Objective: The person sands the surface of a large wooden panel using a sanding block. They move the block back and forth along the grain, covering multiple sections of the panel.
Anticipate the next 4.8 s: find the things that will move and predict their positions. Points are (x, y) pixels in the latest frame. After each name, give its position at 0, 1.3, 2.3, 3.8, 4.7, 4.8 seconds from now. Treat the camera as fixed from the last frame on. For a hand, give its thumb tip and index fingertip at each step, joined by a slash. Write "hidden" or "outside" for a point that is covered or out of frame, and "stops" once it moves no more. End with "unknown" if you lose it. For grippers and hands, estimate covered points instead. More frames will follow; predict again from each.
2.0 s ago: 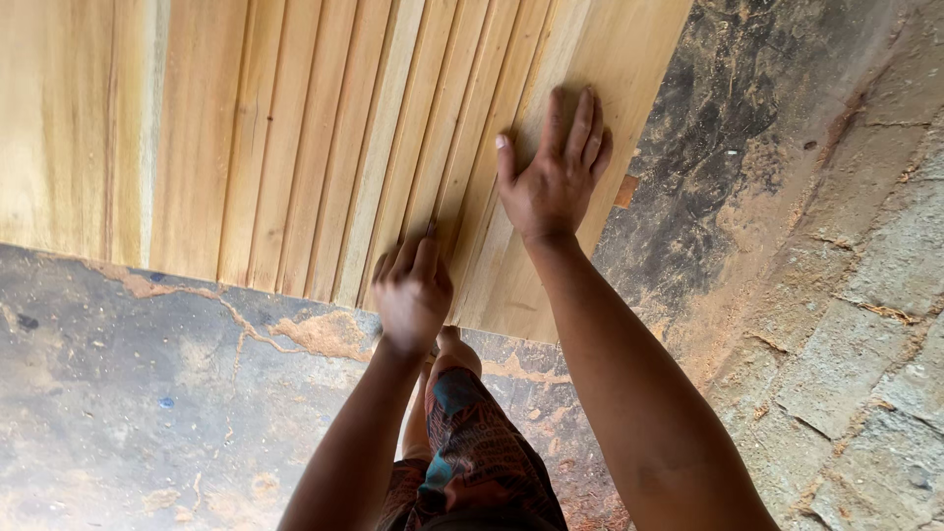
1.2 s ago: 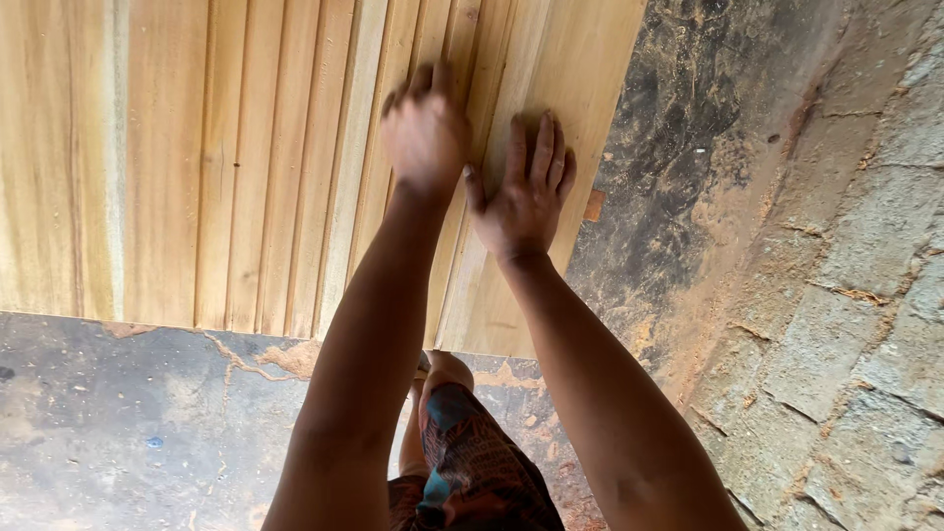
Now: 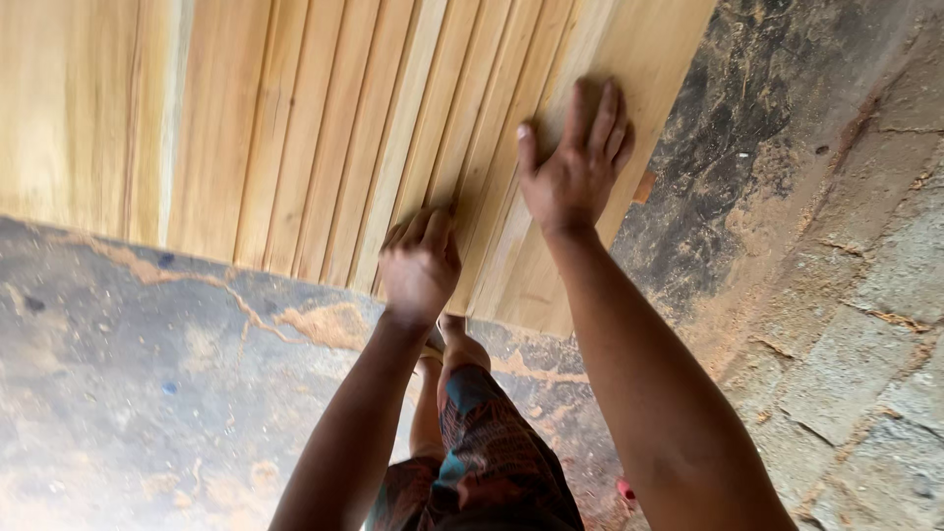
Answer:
left hand: (436, 232)/(443, 242) (427, 267)/(443, 266) (437, 254)/(450, 247) (426, 270)/(444, 271) (460, 196)/(465, 172) (478, 168)/(479, 134)

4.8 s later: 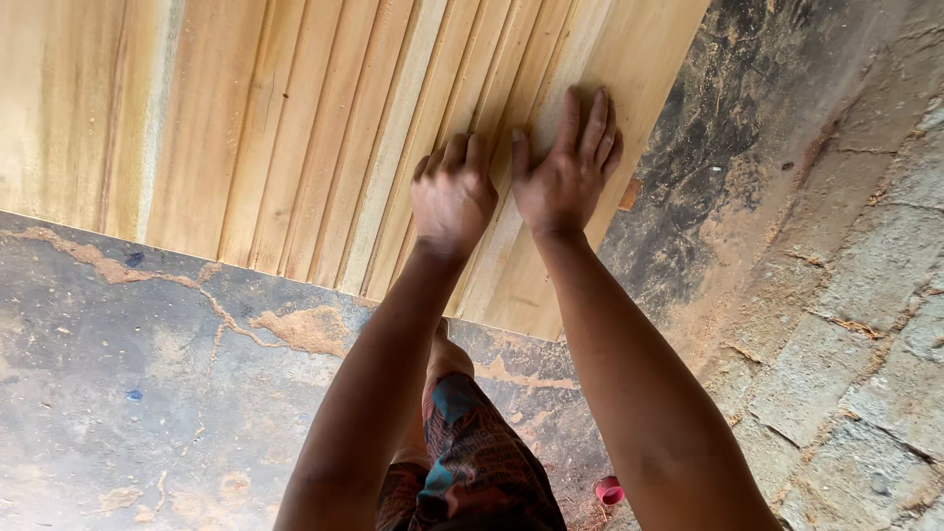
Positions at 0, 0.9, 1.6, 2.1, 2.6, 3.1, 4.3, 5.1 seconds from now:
folded reddish-brown sandpaper strip: hidden (425, 275) hidden hidden (466, 65) (464, 73) (466, 63) outside
left hand: (470, 172)/(470, 139) (415, 283)/(431, 278) (460, 184)/(460, 169) (500, 73)/(500, 40) outside outside outside outside
right hand: (519, 129)/(577, 87) (518, 127)/(579, 85) (519, 131)/(577, 91) (514, 137)/(573, 93) (494, 132)/(542, 98) (456, 130)/(481, 72) (454, 124)/(473, 76) (486, 2)/outside

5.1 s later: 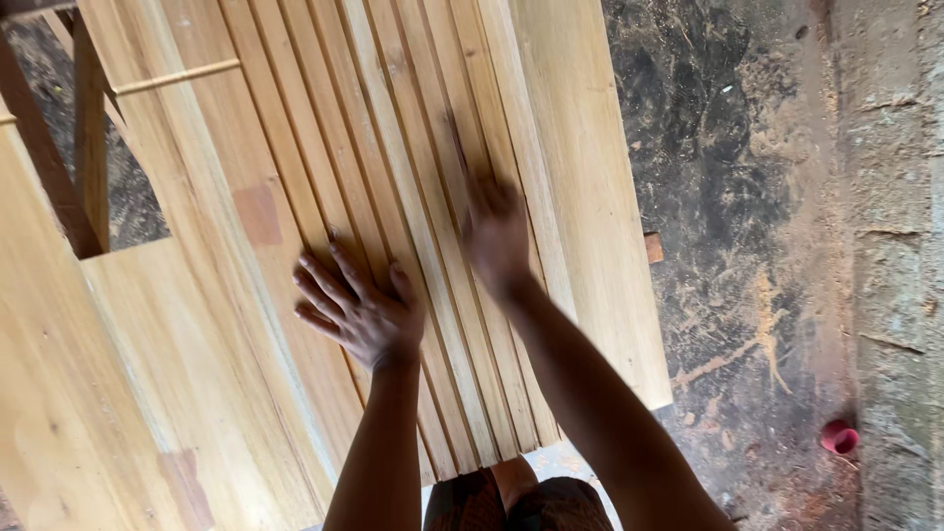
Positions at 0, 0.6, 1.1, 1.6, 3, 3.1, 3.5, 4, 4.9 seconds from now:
folded reddish-brown sandpaper strip: (459, 155) (459, 142) (523, 377) (529, 411) (524, 395) (528, 399) (522, 370) (517, 359) (496, 287)
right hand: (476, 207)/(470, 166) (477, 187)/(466, 140) (536, 402)/(528, 373) (547, 449)/(542, 422) (533, 435)/(532, 409) (534, 438)/(532, 416) (536, 418)/(530, 392) (530, 396)/(526, 372) (511, 337)/(507, 314)

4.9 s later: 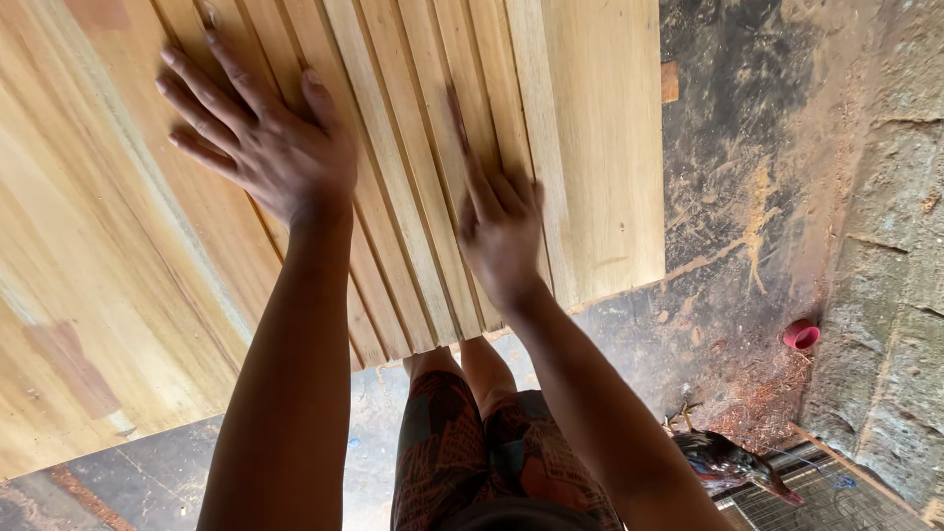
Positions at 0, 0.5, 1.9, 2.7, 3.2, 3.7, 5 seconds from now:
folded reddish-brown sandpaper strip: (459, 125) (453, 101) (457, 125) (506, 337) (516, 352) (541, 345) (532, 288)
right hand: (474, 195)/(470, 163) (468, 164)/(460, 132) (476, 179)/(472, 130) (518, 354)/(511, 325) (530, 381)/(526, 358) (556, 371)/(554, 350) (548, 323)/(545, 298)

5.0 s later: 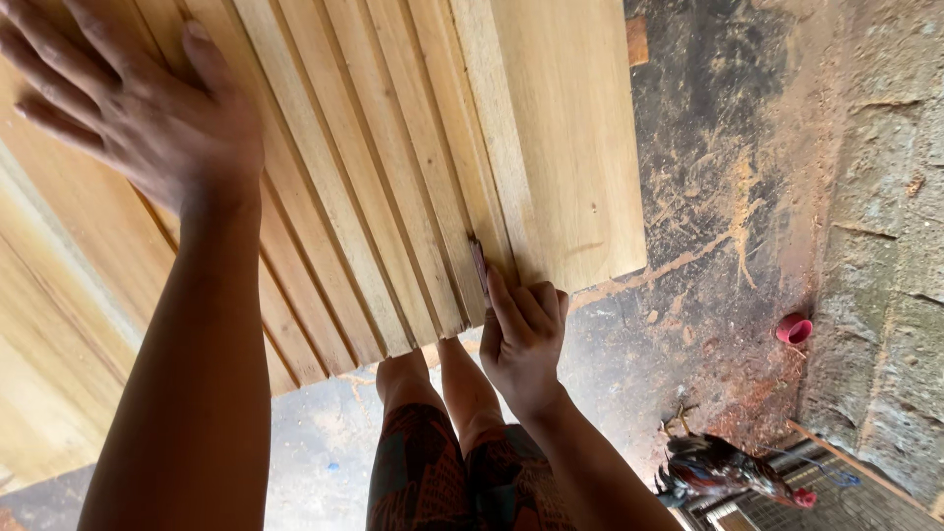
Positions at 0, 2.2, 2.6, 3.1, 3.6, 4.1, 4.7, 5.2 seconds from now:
folded reddish-brown sandpaper strip: (481, 270) (488, 287) (485, 258) (450, 152) (441, 124) (484, 253) (487, 231) (479, 208)
left hand: (179, 21)/outside (177, 25)/(73, 15) (181, 26)/(54, 3) (193, 44)/(71, 10) (193, 38)/(65, 2) (196, 36)/(70, 1) (183, 26)/outside (191, 34)/(62, 1)
right hand: (503, 308)/(495, 280) (497, 322)/(489, 296) (501, 302)/(493, 272) (474, 210)/(459, 158) (465, 181)/(447, 121) (499, 277)/(486, 240) (514, 256)/(497, 219) (511, 236)/(487, 191)

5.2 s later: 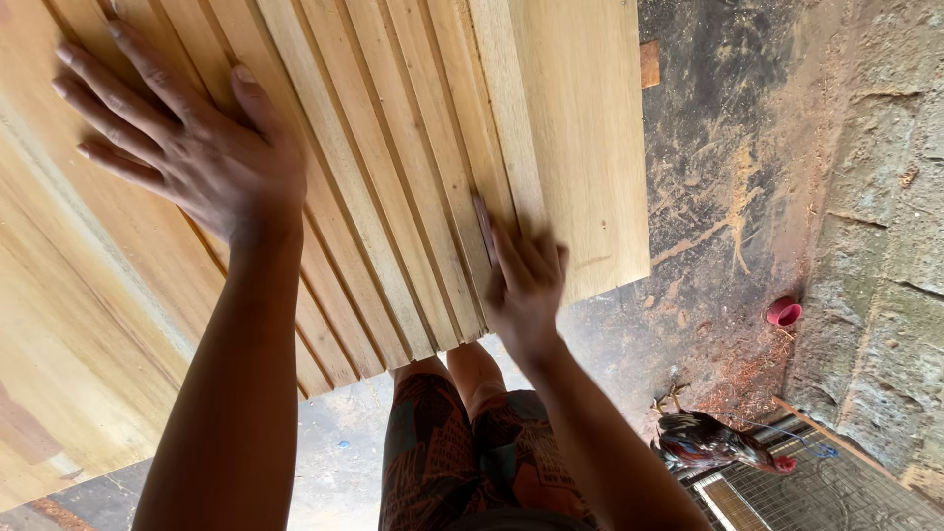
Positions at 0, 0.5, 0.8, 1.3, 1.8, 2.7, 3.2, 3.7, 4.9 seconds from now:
folded reddish-brown sandpaper strip: (485, 229) (490, 244) (453, 86) (488, 237) (468, 157) (443, 107) outside hidden (490, 287)
left hand: (232, 71)/(116, 40) (234, 71)/(122, 36) (238, 75)/(124, 45) (232, 68)/(108, 50) (226, 64)/(113, 37) (221, 55)/(97, 12) (217, 55)/(95, 10) (225, 63)/(101, 14) (217, 61)/(96, 26)
right hand: (513, 254)/(493, 215) (509, 264)/(493, 226) (482, 137)/(470, 89) (508, 272)/(500, 244) (497, 198)/(479, 151) (471, 119)/(439, 55) outside unknown

